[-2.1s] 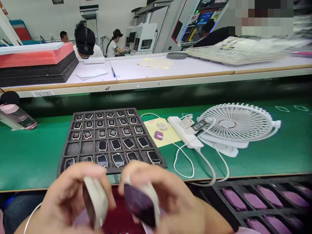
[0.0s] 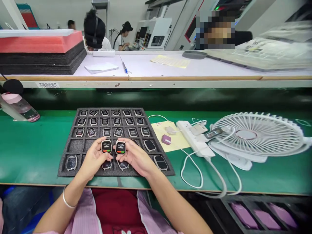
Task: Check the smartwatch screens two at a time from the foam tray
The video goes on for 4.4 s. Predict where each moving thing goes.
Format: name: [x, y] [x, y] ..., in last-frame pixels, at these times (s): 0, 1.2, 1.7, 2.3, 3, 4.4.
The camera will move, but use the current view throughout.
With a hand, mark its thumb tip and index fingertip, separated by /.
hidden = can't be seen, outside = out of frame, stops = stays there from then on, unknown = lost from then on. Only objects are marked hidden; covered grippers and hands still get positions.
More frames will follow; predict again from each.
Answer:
square smartwatch with pale case: [106, 146] [110, 108] [111, 140] [112, 153] [112, 136] [118, 9]
square smartwatch with pale case: [120, 148] [127, 108] [124, 138] [125, 151] [126, 137] [144, 32]
left hand: [111, 153]/[106, 138] [117, 115]/[112, 98] [113, 143]/[111, 130] [112, 154]/[112, 142] [114, 142]/[113, 127] [128, 53]/[117, 6]
right hand: [125, 142]/[119, 140] [126, 114]/[123, 99] [121, 141]/[119, 131] [121, 156]/[120, 145] [127, 135]/[122, 129] [141, 49]/[139, 11]

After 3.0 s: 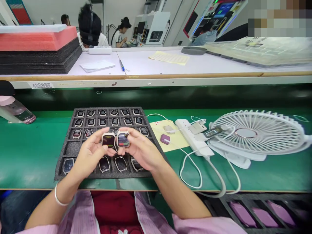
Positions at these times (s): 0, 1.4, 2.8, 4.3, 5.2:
square smartwatch with pale case: [108, 140] [103, 24] [107, 158] [77, 146] [73, 148]
square smartwatch with pale case: [123, 139] [138, 27] [120, 156] [93, 144] hidden
left hand: [111, 145]/[109, 129] [121, 52]/outside [110, 158]/[107, 148] [84, 151]/[80, 134] [109, 149]/[103, 147]
right hand: [124, 138]/[119, 131] [135, 47]/[132, 2] [119, 157]/[116, 147] [93, 154]/[88, 137] [117, 146]/[123, 143]

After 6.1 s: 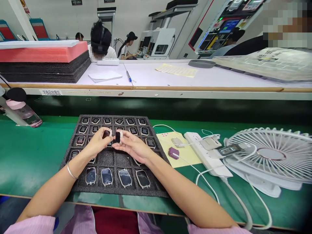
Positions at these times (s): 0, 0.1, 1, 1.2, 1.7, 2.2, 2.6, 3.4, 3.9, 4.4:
right hand: [118, 139]/[117, 132] [119, 140]/[117, 132] [125, 141]/[118, 132] [125, 142]/[118, 133] [126, 142]/[119, 132] [127, 141]/[119, 133] [127, 140]/[120, 132] [128, 141]/[120, 133] [125, 140]/[118, 132] [126, 133]/[122, 130]

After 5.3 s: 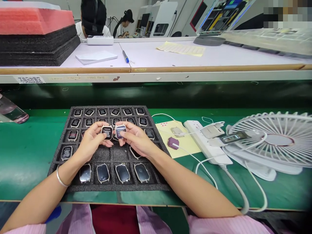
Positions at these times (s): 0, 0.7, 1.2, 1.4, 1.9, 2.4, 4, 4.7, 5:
square smartwatch with pale case: [107, 133] [106, 132] [108, 134] [109, 134] [108, 134] [107, 133] hidden [103, 92] [103, 94]
square smartwatch with pale case: [120, 132] [120, 131] [122, 132] [122, 132] [122, 132] [121, 132] hidden [132, 89] [128, 94]

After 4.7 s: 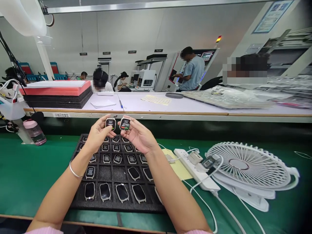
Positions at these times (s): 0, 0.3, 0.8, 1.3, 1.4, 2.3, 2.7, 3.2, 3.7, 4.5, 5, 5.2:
square smartwatch with pale case: [111, 124] [111, 125] [111, 128] [111, 128] [111, 128] [111, 129] [112, 130] [113, 131] [115, 134] [112, 128] [108, 100] [109, 96]
square smartwatch with pale case: [125, 124] [124, 126] [123, 128] [122, 128] [122, 128] [123, 129] [124, 130] [125, 130] [127, 132] [123, 129] [122, 99] [123, 95]
left hand: [114, 126]/[110, 115] [109, 122]/[110, 117] [105, 123]/[112, 120] [111, 129]/[111, 120] [113, 132]/[111, 120] [115, 135]/[112, 119] [117, 138]/[113, 120] [117, 138]/[113, 122] [114, 134]/[114, 124] [110, 130]/[112, 118] [110, 105]/[108, 88] [116, 103]/[109, 83]
right hand: [127, 121]/[124, 117] [127, 121]/[122, 119] [128, 122]/[122, 122] [125, 126]/[121, 122] [123, 130]/[121, 122] [124, 135]/[122, 122] [125, 137]/[123, 122] [123, 137]/[123, 123] [123, 134]/[124, 126] [127, 123]/[123, 121] [123, 99]/[121, 91] [122, 103]/[121, 88]

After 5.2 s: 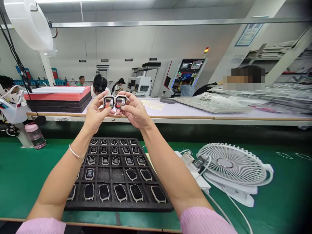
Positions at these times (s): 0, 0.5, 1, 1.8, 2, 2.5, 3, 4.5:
square smartwatch with pale case: [109, 102] [110, 119] [108, 140] [110, 141] [110, 141] [99, 150] [82, 172] hidden
square smartwatch with pale case: [121, 101] [123, 118] [119, 140] [120, 140] [120, 140] [130, 142] [161, 158] hidden
left hand: [115, 108]/[109, 91] [118, 124]/[111, 107] [113, 142]/[109, 132] [114, 143]/[110, 133] [114, 144]/[110, 133] [95, 160]/[102, 140] [84, 163]/[90, 153] [129, 173]/[126, 172]
right hand: [120, 108]/[119, 95] [122, 125]/[121, 110] [119, 141]/[116, 134] [118, 144]/[118, 135] [118, 145]/[118, 135] [134, 151]/[125, 133] [169, 169]/[144, 146] [140, 168]/[145, 171]

